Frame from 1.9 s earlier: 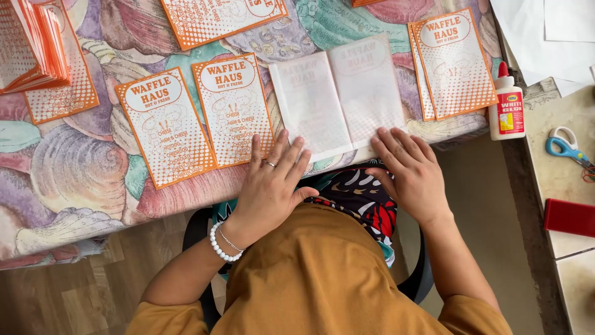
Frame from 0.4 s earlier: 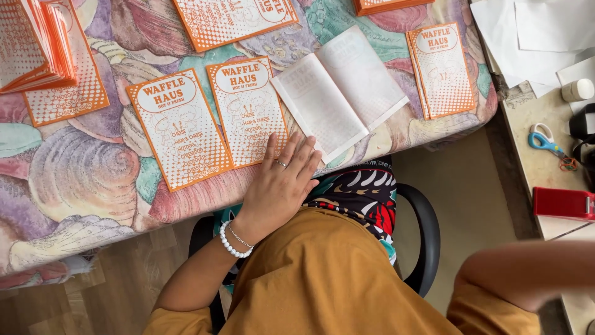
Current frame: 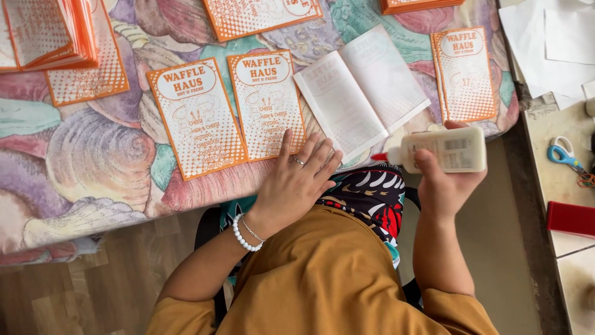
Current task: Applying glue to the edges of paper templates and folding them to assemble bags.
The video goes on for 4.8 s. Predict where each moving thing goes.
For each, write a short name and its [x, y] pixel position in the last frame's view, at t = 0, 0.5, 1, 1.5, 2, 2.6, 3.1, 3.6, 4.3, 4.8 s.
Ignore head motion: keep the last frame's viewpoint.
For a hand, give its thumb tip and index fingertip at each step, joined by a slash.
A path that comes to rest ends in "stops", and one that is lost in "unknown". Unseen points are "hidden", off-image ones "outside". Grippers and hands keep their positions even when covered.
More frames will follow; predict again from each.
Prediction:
white glue bottle with red nozzle: [439, 152] [391, 153] [397, 154] [410, 147] [422, 145] [440, 136] [414, 163] [426, 146] [476, 143] [508, 181]
left hand: [338, 182]/[340, 153] [337, 186]/[337, 159] [336, 185]/[336, 160] [331, 184]/[336, 159] [332, 189]/[335, 158] [333, 193]/[334, 159] [332, 192]/[333, 156] [332, 193]/[332, 156] [348, 166]/[348, 122] [362, 65]/outside
right hand: [413, 154]/[451, 129] [368, 149]/[390, 137] [377, 148]/[397, 138] [395, 141]/[440, 139] [409, 135]/[452, 136] [431, 125]/[471, 126] [401, 156]/[445, 161] [418, 135]/[458, 136] [473, 129]/[498, 132] [514, 172]/[513, 168]

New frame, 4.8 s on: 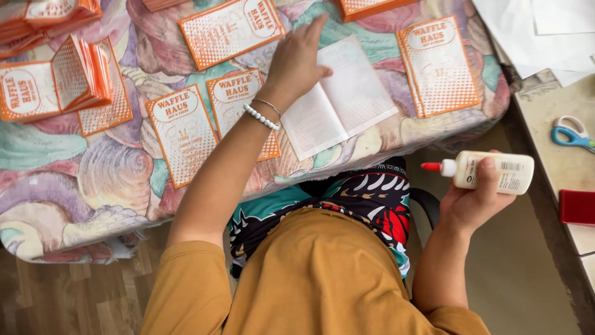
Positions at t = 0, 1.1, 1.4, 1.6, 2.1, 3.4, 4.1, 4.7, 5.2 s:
orange and white Waffle Haus paper bag template: [333, 100] [311, 89] [304, 88] stops
white glue bottle with red nozzle: [488, 172] [458, 164] [440, 156] [403, 149] [353, 138] [364, 145] [420, 122] [429, 112] [421, 113]
left hand: [331, 75]/[325, 17] [287, 80]/[224, 27] [292, 103]/[296, 98] [303, 143]/[299, 130] [306, 146]/[302, 127] [302, 152]/[301, 128] [300, 149]/[301, 127] stops
right hand: [490, 161]/[494, 157] [456, 153]/[464, 149] [427, 152]/[447, 142] [386, 139]/[407, 141] [338, 129]/[363, 123] [355, 138]/[390, 132] [412, 113]/[447, 117] [427, 102]/[457, 109] [420, 101]/[446, 105]

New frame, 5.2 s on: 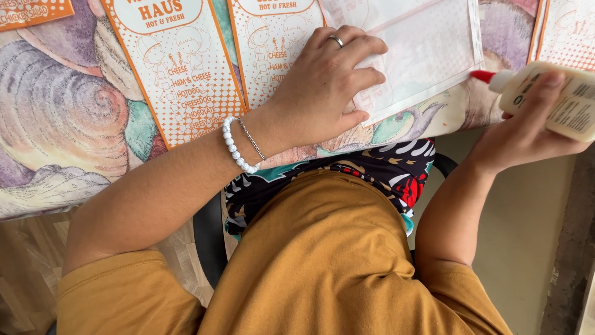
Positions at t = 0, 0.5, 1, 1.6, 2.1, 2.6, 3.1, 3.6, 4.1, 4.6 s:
orange and white Waffle Haus paper bag template: [407, 24] [407, 24] [407, 24] [400, 9] [443, 58] [413, 65] [484, 185] [496, 217] [477, 222] [484, 243]
white glue bottle with red nozzle: [550, 99] [550, 100] outside outside outside stops
left hand: [361, 116]/[377, 84] [365, 117]/[379, 83] [366, 117]/[374, 89] [379, 23]/outside [426, 134]/[448, 49] [415, 60]/[419, 15] [479, 213]/[466, 191] [517, 225]/[513, 207] [488, 219]/[484, 207] [490, 247]/[486, 240]
right hand: [557, 80]/[593, 95] [557, 84]/[592, 105] outside outside outside [489, 148]/[543, 133] [549, 193]/outside [566, 213]/outside [558, 214]/outside [529, 264]/[584, 239]

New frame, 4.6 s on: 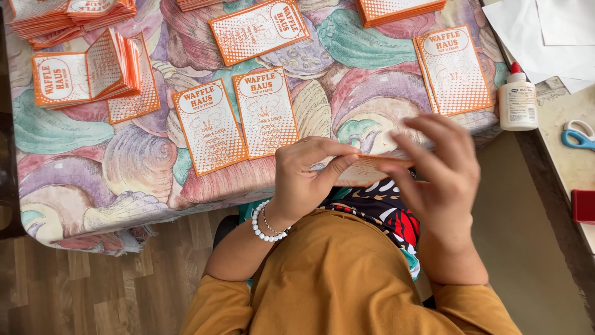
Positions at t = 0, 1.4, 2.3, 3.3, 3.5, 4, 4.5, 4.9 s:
orange and white Waffle Haus paper bag template: [370, 169] [350, 165] [388, 153] [371, 138] [365, 133] [350, 133] [359, 130] [358, 130]
left hand: [355, 155]/[354, 154] [337, 181]/[338, 142] [334, 135]/[334, 131] [325, 122]/[323, 122] [315, 125]/[316, 105] [346, 149]/[339, 121] stops
right hand: [378, 161]/[393, 135] [385, 166]/[412, 119] [446, 134]/[478, 111] [423, 114]/[445, 91] [405, 99]/[417, 86] [345, 134]/[340, 106] [391, 118]/[384, 98] [450, 123]/[449, 108]

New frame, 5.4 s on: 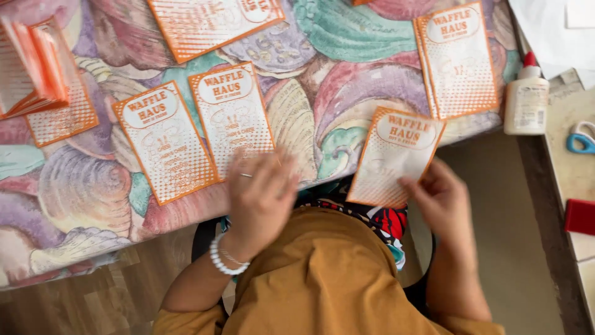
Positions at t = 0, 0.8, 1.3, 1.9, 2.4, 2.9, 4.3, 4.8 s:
orange and white Waffle Haus paper bag template: [394, 156] [460, 59] stops
white glue bottle with red nozzle: [526, 101] [526, 101] [526, 101] [526, 101] [530, 92] [594, 151] [369, 161] [386, 156]
orange and white Waffle Haus paper bag template: [233, 120] [309, 97] [314, 109] [330, 115] [327, 114] [330, 110] [313, 109] [313, 109]
left hand: [296, 174]/[295, 157] [314, 151]/[314, 143] [308, 181]/[300, 134] [310, 189]/[307, 155] [311, 159]/[324, 145] [296, 145]/[324, 131] [286, 167]/[277, 128] [286, 166]/[276, 127]
right hand: [394, 176]/[406, 158] [370, 156]/[390, 121] [328, 185]/[318, 156] [419, 158]/[417, 152] [528, 127]/[536, 89] outside [343, 161]/[378, 173] [360, 154]/[394, 171]

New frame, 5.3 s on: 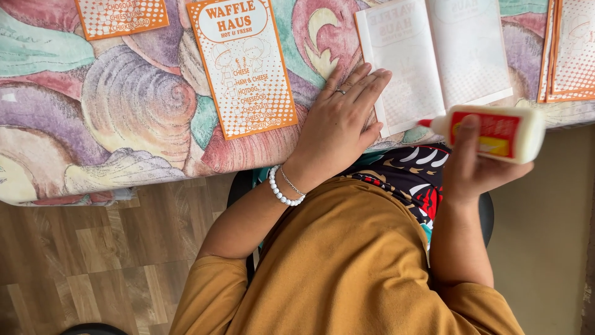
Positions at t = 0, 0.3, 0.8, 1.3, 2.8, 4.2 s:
white glue bottle with red nozzle: [489, 132] [508, 128] [479, 143] [465, 136] [477, 140] outside
orange and white Waffle Haus paper bag template: [435, 56] [435, 56] [435, 56] [435, 56] [435, 56] [429, 41]
left hand: [378, 121]/[389, 74] [378, 121]/[391, 74] [380, 122]/[391, 74] [381, 122]/[391, 73] [382, 122]/[394, 74] [387, 94]/[405, 70]
right hand: [475, 121]/[511, 144] [493, 117]/[525, 136] [461, 129]/[488, 127] [450, 127]/[481, 135] [462, 123]/[491, 124] outside

